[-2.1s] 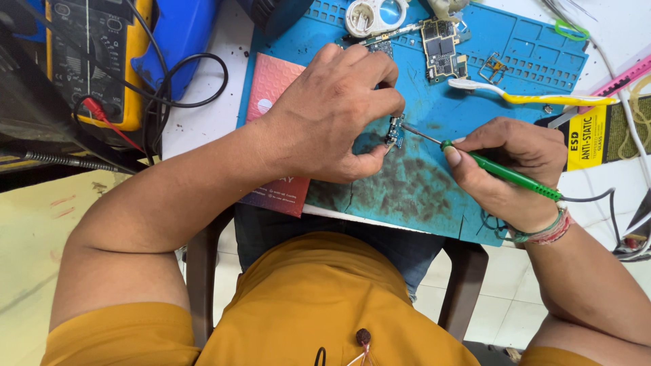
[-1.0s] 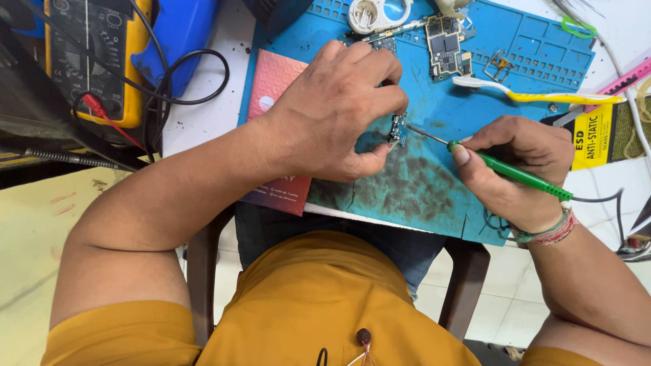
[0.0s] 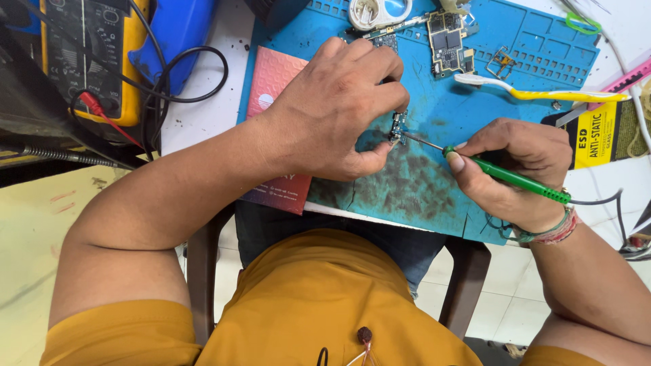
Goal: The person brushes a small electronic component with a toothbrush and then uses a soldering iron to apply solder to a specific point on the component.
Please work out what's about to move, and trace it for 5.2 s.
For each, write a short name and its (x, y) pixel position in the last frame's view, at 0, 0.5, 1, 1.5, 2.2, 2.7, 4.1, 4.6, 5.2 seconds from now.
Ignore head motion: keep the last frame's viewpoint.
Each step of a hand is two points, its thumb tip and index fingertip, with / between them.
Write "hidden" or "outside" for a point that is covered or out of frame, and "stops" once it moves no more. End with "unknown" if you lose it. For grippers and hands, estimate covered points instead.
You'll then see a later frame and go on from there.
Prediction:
green soldering iron: (489, 169) (489, 167) (489, 167) (491, 169) (493, 171) (493, 172) (510, 163) (513, 158) (536, 143)
small blue circuit board: (398, 127) (398, 127) (397, 127) (398, 128) (397, 127) (397, 128) hidden hidden (385, 139)
right hand: (455, 155)/(467, 154) (454, 153)/(469, 151) (455, 154)/(467, 151) (455, 154)/(468, 153) (459, 156)/(472, 156) (458, 157)/(472, 156) (478, 145)/(492, 147) (481, 139)/(494, 142) (525, 117)/(525, 119)

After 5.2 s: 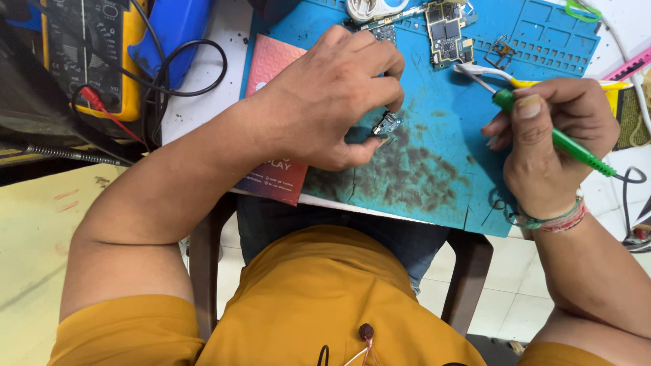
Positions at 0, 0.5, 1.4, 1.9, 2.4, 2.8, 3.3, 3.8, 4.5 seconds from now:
green soldering iron: (541, 124) (564, 101) (490, 154) stops
small blue circuit board: (387, 124) (391, 129) (398, 111) stops
left hand: (371, 140)/(388, 109) (368, 149)/(385, 113) (371, 143)/(363, 132) (377, 144)/(369, 132) (376, 142)/(357, 135) stops
right hand: (529, 98)/(529, 102) (537, 97)/(548, 83) (455, 142)/(469, 135) (450, 143)/(465, 136) stops

